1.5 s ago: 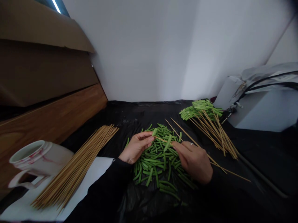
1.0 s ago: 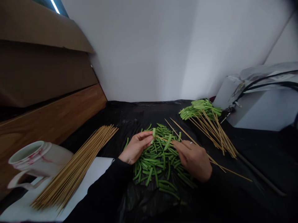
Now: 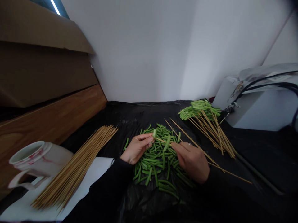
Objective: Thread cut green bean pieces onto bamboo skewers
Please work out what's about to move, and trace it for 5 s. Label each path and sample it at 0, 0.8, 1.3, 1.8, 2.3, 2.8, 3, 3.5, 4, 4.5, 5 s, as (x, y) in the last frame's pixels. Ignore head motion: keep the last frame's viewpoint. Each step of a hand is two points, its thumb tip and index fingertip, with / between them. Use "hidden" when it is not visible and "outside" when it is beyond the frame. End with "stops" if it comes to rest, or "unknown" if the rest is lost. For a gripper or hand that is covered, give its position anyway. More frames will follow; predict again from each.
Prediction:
cut green bean piece: (154, 134) (157, 136) (158, 137) (164, 142) (170, 137) (167, 139) (167, 140) (164, 143) stops
cut green bean piece: hidden hidden hidden hidden hidden hidden (148, 149) (151, 137) (152, 137) (154, 137) (156, 140)
left hand: (154, 139)/(154, 135) (157, 141)/(157, 138) (158, 142)/(158, 139) (164, 146)/(162, 144) (152, 135)/(155, 135) (151, 148)/(147, 148) (150, 150)/(147, 149) (152, 138)/(153, 135) (153, 139)/(153, 135) (154, 140)/(153, 137) (157, 143)/(156, 140)
right hand: (177, 150)/(170, 145) (177, 151)/(174, 156) (176, 151)/(173, 157) (173, 151)/(170, 155) (179, 145)/(175, 145) (177, 147)/(174, 147) (177, 147)/(173, 147) (176, 150)/(170, 147) (176, 150)/(169, 147) (177, 151)/(169, 148) (177, 152)/(170, 153)

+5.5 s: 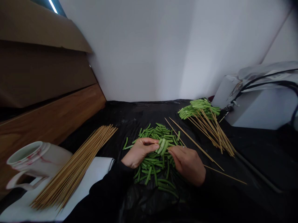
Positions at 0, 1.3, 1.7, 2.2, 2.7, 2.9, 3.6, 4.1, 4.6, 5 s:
cut green bean piece: (163, 146) (166, 139) (164, 141) (164, 142) (164, 143) (164, 143) hidden hidden hidden hidden
cut green bean piece: (160, 144) (164, 139) (161, 140) (161, 141) (161, 141) (161, 142) hidden hidden hidden hidden
cut green bean piece: hidden (157, 153) (149, 140) (152, 139) (152, 141) (153, 141) (154, 145) stops
left hand: (159, 146)/(159, 142) (158, 152)/(157, 153) (151, 136)/(152, 135) (151, 137)/(152, 135) (153, 138)/(153, 136) (154, 139)/(154, 136) (157, 140)/(157, 138) (157, 141)/(157, 138) (155, 140)/(157, 138) (157, 141)/(158, 140)
right hand: (173, 152)/(168, 154) (176, 147)/(172, 145) (175, 149)/(170, 148) (175, 149)/(169, 148) (176, 149)/(169, 148) (176, 150)/(169, 148) (174, 151)/(169, 150) (175, 151)/(171, 154) stops

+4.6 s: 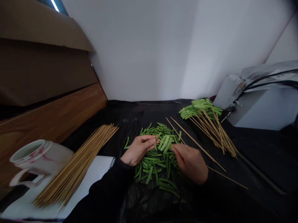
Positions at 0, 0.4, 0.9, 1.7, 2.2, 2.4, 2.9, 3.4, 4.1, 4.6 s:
cut green bean piece: (156, 144) (156, 145) (157, 145) (158, 145) (158, 145) (158, 145) (161, 143) (161, 141) stops
cut green bean piece: hidden hidden hidden hidden hidden hidden hidden hidden (150, 153) (153, 137)
left hand: (157, 140)/(158, 137) (158, 141)/(159, 140) (158, 142)/(160, 142) (159, 142)/(160, 142) (159, 142)/(159, 142) (160, 143)/(160, 144) (160, 144)/(160, 144) (156, 135)/(159, 140) (150, 154)/(151, 152) (153, 138)/(155, 136)

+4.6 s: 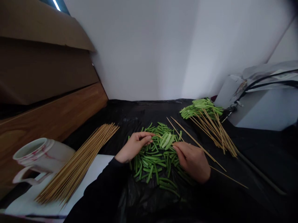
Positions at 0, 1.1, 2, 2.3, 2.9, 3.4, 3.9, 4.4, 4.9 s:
cut green bean piece: (153, 136) (156, 137) (155, 139) (155, 139) (157, 140) stops
left hand: (153, 137)/(156, 136) (155, 138)/(157, 134) (155, 138)/(155, 136) (156, 139)/(155, 137) (157, 140)/(157, 139) stops
right hand: (176, 149)/(172, 148) (176, 149)/(171, 149) (175, 150)/(171, 150) (176, 150)/(171, 151) (175, 151)/(171, 154) (174, 151)/(172, 155) (174, 151)/(172, 155) (174, 151)/(172, 155) (174, 149)/(170, 151)

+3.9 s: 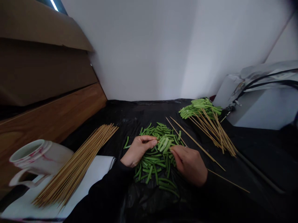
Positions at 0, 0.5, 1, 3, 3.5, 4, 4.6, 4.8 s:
bamboo skewer with green bean pieces: (203, 166) (203, 167) (201, 163) hidden (217, 129) stops
bare bamboo skewer: (178, 134) (178, 134) (178, 134) (178, 134) (178, 134) (180, 130) (183, 139) (180, 140)
left hand: (158, 142)/(158, 140) (158, 142)/(158, 140) (158, 141)/(157, 139) (149, 132)/(151, 130) (146, 129)/(150, 133) (143, 127)/(149, 133) (146, 129)/(150, 133) (146, 129)/(150, 133)

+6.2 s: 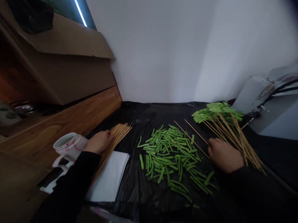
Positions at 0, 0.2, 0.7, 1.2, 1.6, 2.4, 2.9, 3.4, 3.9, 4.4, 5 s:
bare bamboo skewer: hidden hidden hidden (107, 137) (141, 133) (177, 141) (217, 139) (231, 160) (236, 167) (231, 165) (214, 153)
right hand: (210, 145)/(212, 148) (210, 146)/(211, 149) (210, 145)/(211, 149) (209, 145)/(211, 149) (199, 142)/(201, 129) (191, 150)/(191, 134) (211, 140)/(210, 131) (190, 150)/(188, 138) (194, 147)/(193, 150) (194, 145)/(193, 147) (185, 141)/(186, 144)

